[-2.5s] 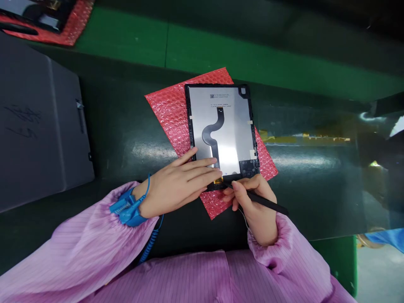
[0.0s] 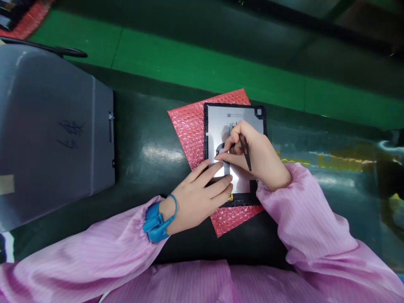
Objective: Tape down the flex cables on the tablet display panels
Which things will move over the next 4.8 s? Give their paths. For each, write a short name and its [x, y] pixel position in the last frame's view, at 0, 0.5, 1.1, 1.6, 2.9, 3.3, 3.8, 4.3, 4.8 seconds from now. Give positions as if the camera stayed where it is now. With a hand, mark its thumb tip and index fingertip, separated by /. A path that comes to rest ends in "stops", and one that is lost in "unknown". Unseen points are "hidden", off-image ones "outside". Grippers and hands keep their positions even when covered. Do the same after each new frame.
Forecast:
tablet display panel with flex cable: [235, 154] [239, 153] [206, 37] [127, 19] stops
red bubble wrap bag: [221, 160] [230, 157] [202, 52] [129, 35] stops
black tweezers: [244, 149] [314, 161] [306, 185] [369, 174] [350, 183] [354, 183] [311, 202] [317, 197] [321, 194]
white tape strip: [222, 152] [217, 150] [189, 59] [128, 42] stops
white tape strip: [8, 247] [8, 247] [8, 247] [8, 247] [8, 247] [8, 247] [8, 247] [23, 249] [93, 189]
small yellow tape piece: [230, 198] [228, 194] [221, 134] [209, 43] stops
small yellow tape piece: hidden hidden hidden hidden [310, 167] [310, 168] [254, 196] [263, 190] [271, 182]
left hand: [220, 197]/[230, 189] [226, 217]/[247, 198] [264, 109]/[271, 76] [252, 191]/[266, 176] [255, 191]/[264, 175] [254, 190]/[262, 176] [185, 264]/[197, 226] [50, 252]/[97, 250] [112, 200]/[139, 198]
right hand: [213, 156]/[235, 146] [299, 153]/[314, 150] [296, 175]/[300, 174] [360, 156]/[343, 154] [331, 169]/[332, 177] [334, 169]/[333, 179] [297, 196]/[299, 206] [305, 190]/[295, 193] [310, 188]/[303, 193]

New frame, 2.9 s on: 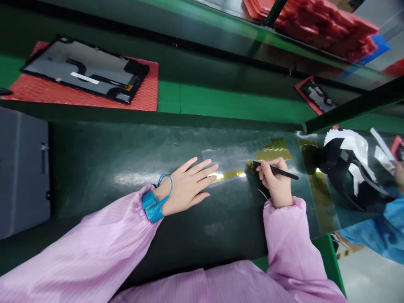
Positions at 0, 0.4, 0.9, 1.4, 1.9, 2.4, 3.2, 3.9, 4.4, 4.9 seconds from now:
tablet display panel with flex cable: [318, 96] [318, 96] [318, 96] [318, 96] [318, 96] [318, 96] [265, 78] [176, 156] [188, 154] [186, 148]
red bubble wrap bag: [314, 98] [314, 98] [314, 98] [314, 98] [314, 98] [314, 98] [262, 87] [187, 153] [187, 146] [187, 146]
black tweezers: [275, 170] [276, 170] [248, 192] [248, 187] [251, 183] [299, 122] [261, 106] [235, 145] [233, 195] [232, 188]
white tape strip: outside outside outside outside [9, 232] [128, 185] [136, 138] [114, 179] [149, 197] [178, 198]
small yellow tape piece: [249, 164] [249, 165] [210, 198] [210, 190] [216, 182] [244, 140] [276, 92] [241, 140] [205, 189] [205, 189]
left hand: [209, 194]/[216, 179] [209, 194]/[215, 180] [120, 282]/[148, 242] outside/[11, 302] [40, 239]/[77, 229] [141, 205]/[159, 200] [159, 160]/[168, 145] [138, 187]/[146, 163] [157, 202]/[179, 184] [178, 197]/[204, 187]
right hand: [260, 162]/[266, 169] [261, 161]/[266, 170] [236, 190]/[244, 198] [237, 183]/[235, 188] [240, 180]/[242, 187] [290, 115]/[289, 116] [261, 107]/[258, 104] [219, 144]/[230, 144] [227, 187]/[218, 189] [217, 188]/[224, 191]

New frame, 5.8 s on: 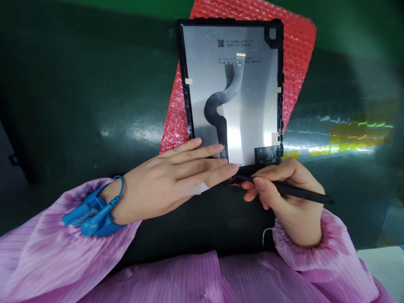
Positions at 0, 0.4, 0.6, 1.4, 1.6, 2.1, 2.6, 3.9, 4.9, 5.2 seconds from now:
tablet display panel with flex cable: [231, 99] [231, 100] [231, 100] [228, 105] [227, 106] [234, 113] [239, 113] outside stops
black tweezers: [284, 189] [283, 188] [283, 187] [346, 239] [296, 142] [248, 110] [248, 92] [322, 121] outside outside
white tape strip: [199, 189] [224, 182] [226, 184] hidden hidden hidden [167, 113] hidden hidden hidden
left hand: [200, 179]/[234, 179] [209, 183]/[226, 188] [206, 184]/[228, 190] [233, 226]/[249, 222] [211, 198]/[228, 192] [192, 154]/[206, 145] [196, 150]/[208, 138] [261, 145]/[288, 118] [223, 174]/[251, 164] [223, 175]/[249, 163]
right hand: [250, 183]/[263, 189] [249, 183]/[264, 188] [249, 182]/[264, 187] [257, 247]/[315, 264] [229, 160]/[278, 160] [199, 126]/[242, 124] [192, 111]/[240, 88] [314, 111]/[311, 110] outside/[374, 127] outside/[383, 131]

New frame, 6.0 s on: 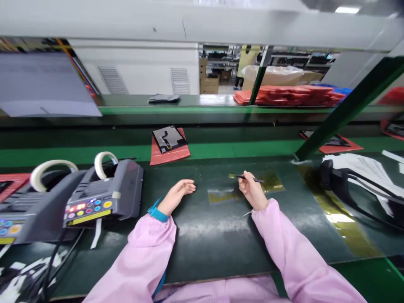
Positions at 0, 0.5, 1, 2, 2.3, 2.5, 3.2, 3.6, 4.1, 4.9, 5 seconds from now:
tablet display panel with flex cable: [323, 138] [323, 138] [323, 138] [323, 138] [323, 138] [323, 138] [323, 138] [323, 138] [278, 138] [196, 154] [197, 156]
red bubble wrap bag: [333, 144] [333, 144] [333, 144] [333, 144] [333, 144] [333, 144] [333, 144] [333, 144] [282, 142] [208, 172] [208, 174]
black tweezers: [250, 178] [248, 186] [246, 186] [247, 181] [244, 180] [244, 181] [245, 179] [267, 163] [271, 148] [219, 166] [226, 151]
white tape strip: [97, 233] [97, 233] [103, 234] [189, 178] [186, 178] [188, 179] [190, 179] [187, 181] [190, 162] [183, 149] [185, 146]
small yellow tape piece: [232, 176] [230, 185] [228, 189] [230, 183] [229, 182] [230, 182] [229, 178] hidden hidden hidden hidden
left hand: [191, 185]/[193, 183] [165, 227]/[171, 219] [109, 240]/[107, 249] [186, 181]/[191, 182] [190, 184]/[186, 187] [191, 186]/[186, 187] [192, 184]/[189, 182] [191, 185]/[186, 181] [188, 177]/[192, 176] [193, 166]/[184, 149] [191, 167]/[186, 149]
right hand: [244, 173]/[245, 181] [240, 181]/[242, 186] [239, 182]/[240, 187] [240, 176]/[241, 181] [240, 176]/[241, 181] [240, 176]/[241, 180] [241, 175]/[241, 177] [256, 158]/[257, 161] [263, 147]/[266, 143] [205, 171]/[214, 164] [211, 163]/[222, 155]

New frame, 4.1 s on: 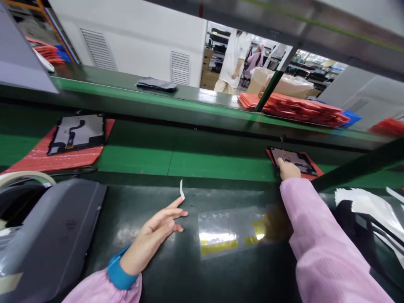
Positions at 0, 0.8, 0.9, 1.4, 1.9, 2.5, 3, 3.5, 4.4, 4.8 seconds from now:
tablet display panel with flex cable: [294, 162] [198, 191] [198, 195] outside [201, 260] [204, 231] [201, 228] stops
red bubble wrap bag: [295, 166] [203, 203] [204, 206] [194, 274] [199, 231] stops
black tweezers: [282, 171] [229, 212] [243, 188] [264, 227] [267, 242] [248, 279] [240, 272] stops
white tape strip: [182, 189] [173, 163] [176, 161] [97, 144] [167, 223] [213, 233] [208, 229] [208, 230] stops
left hand: [176, 220]/[181, 212] [186, 195]/[175, 162] [182, 199]/[177, 162] [126, 218]/[117, 154] outside/[177, 254] outside/[210, 271] [187, 290]/[205, 259] [188, 291]/[205, 260] [188, 291]/[205, 258] [186, 293]/[203, 261]
right hand: [272, 168]/[275, 163] [205, 215]/[221, 206] [216, 203]/[235, 192] [233, 246]/[255, 223] [242, 247]/[258, 243] [236, 271]/[244, 280] [225, 270]/[233, 276] stops

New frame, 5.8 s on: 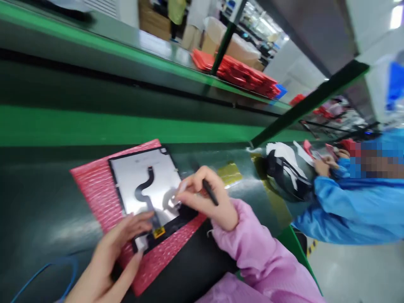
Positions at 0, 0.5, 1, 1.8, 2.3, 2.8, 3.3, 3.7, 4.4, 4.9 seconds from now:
tablet display panel with flex cable: [151, 197] [148, 201] [146, 200] [141, 202] [136, 203] [142, 211] [143, 189] [103, 126] [83, 125] [83, 125]
red bubble wrap bag: [139, 210] [139, 210] [139, 210] [139, 210] [139, 210] [139, 210] [142, 197] [123, 136] [99, 140] [99, 140]
black tweezers: [208, 189] [163, 187] [162, 187] [163, 184] [162, 186] [181, 165] [229, 195] [236, 196] [236, 192] [227, 199]
white tape strip: [177, 195] [93, 219] [99, 216] [95, 216] [100, 217] [128, 213] [126, 193] [97, 135] [85, 134] [85, 134]
clear film sheet with yellow tape pieces: [221, 177] [221, 177] [221, 177] [221, 177] [221, 177] [221, 177] [226, 188] [230, 193] [220, 185] [220, 185]
right hand: [176, 203]/[197, 194] [140, 211]/[164, 192] [137, 207]/[164, 193] [140, 200]/[164, 189] [139, 203]/[161, 191] [162, 169]/[177, 166] [216, 197]/[222, 191] [224, 196]/[227, 191] [226, 186]/[225, 187] [214, 197]/[217, 198]

